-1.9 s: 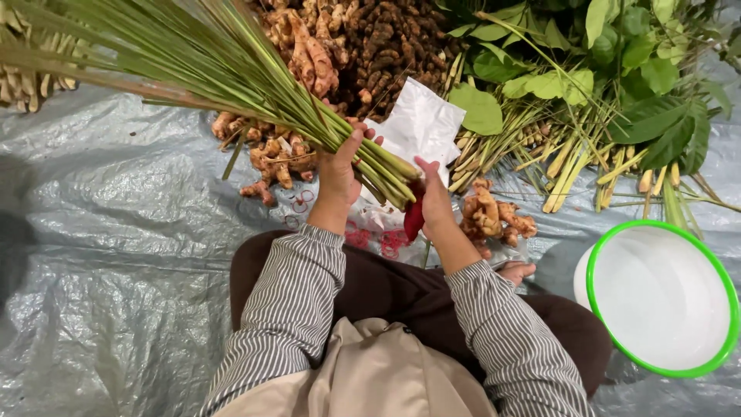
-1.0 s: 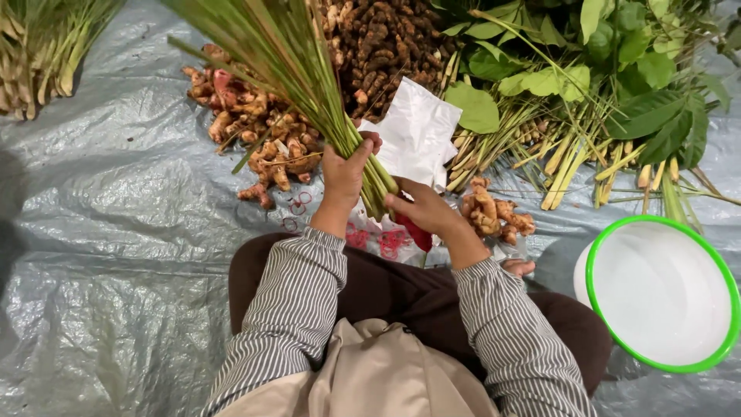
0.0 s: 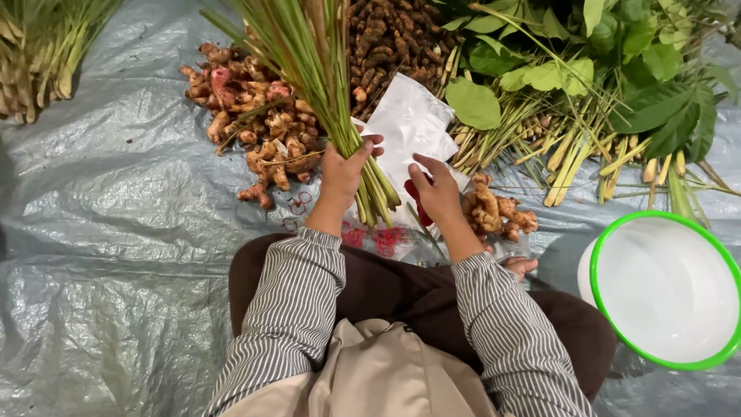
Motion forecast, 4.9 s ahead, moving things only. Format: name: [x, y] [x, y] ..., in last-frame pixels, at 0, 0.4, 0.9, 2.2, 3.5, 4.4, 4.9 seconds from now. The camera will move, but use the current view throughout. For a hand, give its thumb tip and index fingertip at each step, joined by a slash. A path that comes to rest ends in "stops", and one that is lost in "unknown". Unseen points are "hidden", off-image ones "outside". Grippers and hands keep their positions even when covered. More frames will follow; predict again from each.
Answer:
bundle of lemongrass stalks: [326, 98] [385, 108] [427, 130] [439, 138] stops
red cloth: [419, 204] [438, 236] [515, 204] [494, 187] [482, 186] [398, 213] [403, 217]
thin dry stalk: [295, 159] [295, 159] [295, 159] hidden hidden hidden [349, 189]
left hand: [370, 143]/[360, 126] [413, 158]/[401, 142] [442, 167]/[429, 160] [297, 158]/[295, 145] [301, 133]/[286, 129] [344, 144]/[362, 149] [332, 152]/[320, 147]
right hand: [410, 164]/[415, 154] [385, 215]/[404, 195] [503, 165]/[504, 150] [501, 148]/[501, 140] [481, 151]/[482, 140] [398, 175]/[405, 146] [389, 184]/[393, 167]

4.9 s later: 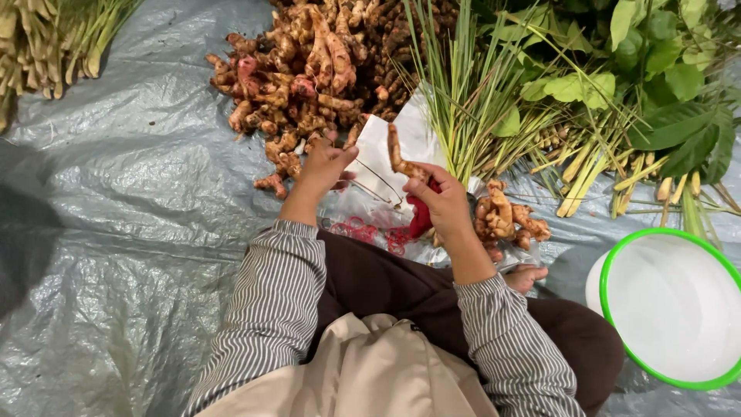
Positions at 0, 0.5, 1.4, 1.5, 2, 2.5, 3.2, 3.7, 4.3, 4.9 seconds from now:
red cloth: [420, 213] [424, 203] [454, 185] [460, 191] [469, 192] [459, 203] [453, 188] [469, 187] [455, 205] [447, 211]
galangal root piece: [401, 160] [398, 163] [432, 200] [439, 197] [437, 184] [440, 195] [430, 193] [422, 179] [437, 199] [419, 187]
thin dry stalk: [377, 177] [385, 152] stops
left hand: [355, 145]/[342, 140] [399, 169]/[404, 164] [431, 204]/[437, 190] [434, 207]/[440, 191] [432, 203]/[427, 184] [443, 212]/[436, 190] [437, 213]/[430, 179] [427, 204]/[416, 167] [434, 216]/[437, 185] [411, 194]/[420, 170]
right hand: [410, 180]/[414, 163] [399, 206]/[410, 168] [441, 179]/[447, 169] [454, 170]/[457, 171] [506, 168]/[469, 152] [484, 170]/[464, 173] [466, 175]/[453, 169] [509, 165]/[474, 150] [463, 171]/[454, 174] [443, 180]/[439, 164]

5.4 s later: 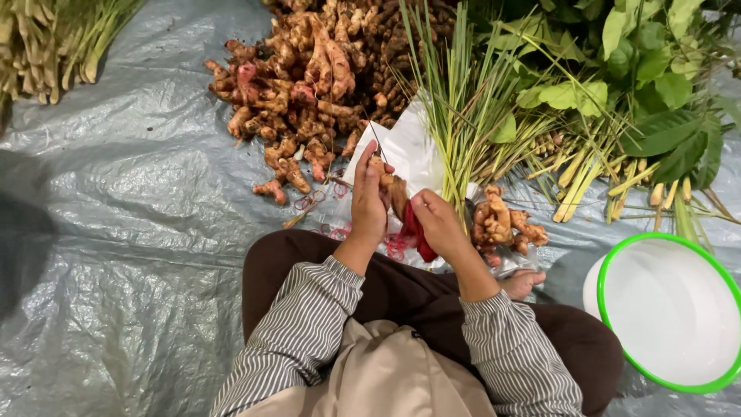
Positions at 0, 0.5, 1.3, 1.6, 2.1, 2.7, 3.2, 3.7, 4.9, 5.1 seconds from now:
red cloth: [418, 232] [401, 219] [444, 203] [404, 213] [404, 215] [431, 204] [407, 218] [429, 204] [424, 216] [419, 212]
galangal root piece: [393, 188] [393, 191] [402, 203] [386, 192] [394, 191] [410, 212] [395, 194] [409, 214] [388, 196] [388, 199]
left hand: [368, 170]/[369, 146] [391, 175]/[402, 162] [398, 174]/[411, 162] [378, 170]/[386, 160] [377, 157]/[378, 155] [402, 174]/[407, 171] [380, 168]/[381, 166] [398, 178]/[401, 175] [366, 165]/[379, 160] [370, 167]/[384, 162]
right hand: [418, 197]/[415, 208] [387, 216]/[390, 205] [462, 174]/[448, 188] [407, 193]/[402, 183] [388, 211]/[396, 198] [427, 188]/[429, 189] [393, 203]/[405, 199] [422, 187]/[429, 194] [415, 190]/[414, 177] [394, 203]/[397, 197]

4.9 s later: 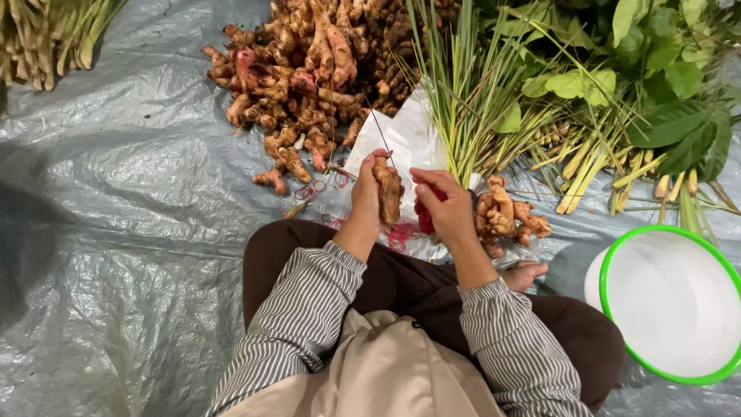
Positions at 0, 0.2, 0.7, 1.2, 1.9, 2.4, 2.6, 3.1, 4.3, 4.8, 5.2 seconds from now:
red cloth: [426, 210] [420, 206] [406, 230] [400, 229] [416, 218] [415, 213] [414, 221] [420, 217] [453, 224] [443, 233] [411, 236]
galangal root piece: [389, 190] [389, 193] [371, 188] [372, 184] [393, 192] [381, 185] [383, 185] [390, 186] [411, 205] stops
left hand: [367, 158]/[381, 153] [372, 160]/[385, 155] [349, 168]/[359, 161] [342, 160]/[357, 159] [379, 155]/[388, 147] [354, 150]/[368, 144] [358, 150]/[374, 145] [368, 147]/[388, 142] [401, 168]/[416, 163] [390, 158]/[407, 164] [384, 155]/[401, 164]
right hand: [417, 184]/[416, 170] [396, 197]/[399, 190] [403, 197]/[401, 212] [395, 200]/[397, 209] [406, 195]/[408, 200] [402, 200]/[402, 190] [403, 193]/[405, 198] [410, 189]/[412, 196] [448, 190]/[453, 208] [420, 213]/[421, 191] [390, 224]/[400, 179]

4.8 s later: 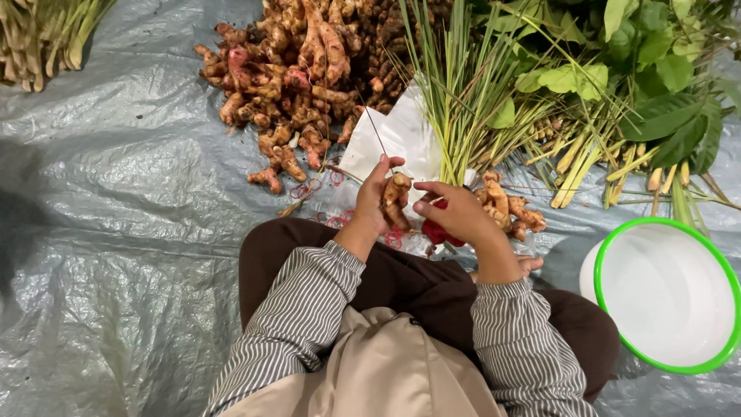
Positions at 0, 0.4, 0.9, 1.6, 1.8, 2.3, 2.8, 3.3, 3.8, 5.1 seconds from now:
red cloth: [438, 228] [406, 232] [428, 207] [457, 187] [458, 186] [438, 200] [433, 214] [419, 197] [435, 192] [440, 189]
galangal root piece: [395, 199] [399, 200] [433, 173] [438, 166] [438, 166] [434, 166] [414, 161] [405, 157] [431, 170] [431, 174]
left hand: [384, 155]/[401, 161] [377, 152]/[394, 160] [427, 183]/[421, 164] [417, 172]/[415, 168] [416, 172]/[416, 173] [379, 155]/[383, 154] [409, 165]/[410, 155] [389, 162]/[403, 162] [410, 178]/[422, 173] [409, 182]/[423, 182]
right hand: [414, 209]/[415, 187] [385, 221]/[394, 175] [422, 183]/[439, 185] [442, 179]/[463, 180] [443, 177]/[463, 176] [433, 179]/[451, 183] [423, 182]/[430, 172] [410, 187]/[413, 177] [417, 176]/[463, 137] [417, 180]/[437, 145]

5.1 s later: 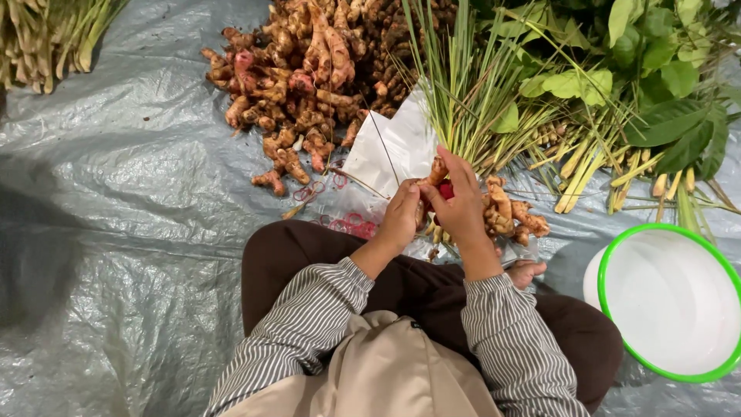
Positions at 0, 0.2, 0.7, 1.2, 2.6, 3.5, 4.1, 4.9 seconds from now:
red cloth: [443, 192] [443, 193] [428, 203] [455, 179] [462, 196] [454, 204] [455, 195] [455, 204]
galangal root piece: [434, 177] [441, 176] [429, 174] [414, 169] [445, 192] [445, 197] [424, 180] [439, 216]
left hand: [413, 185]/[427, 185] [420, 189]/[432, 188] [417, 186]/[429, 178] [403, 175]/[408, 167] [429, 200]/[440, 194] [435, 210]/[440, 187] [410, 186]/[419, 168] [438, 211]/[441, 171]
right hand: [421, 184]/[441, 149] [427, 179]/[442, 157] [423, 186]/[433, 156] [467, 166]/[465, 153] [471, 171]/[465, 180] [458, 173]/[453, 186] [466, 165]/[446, 151] [462, 164]/[460, 184]

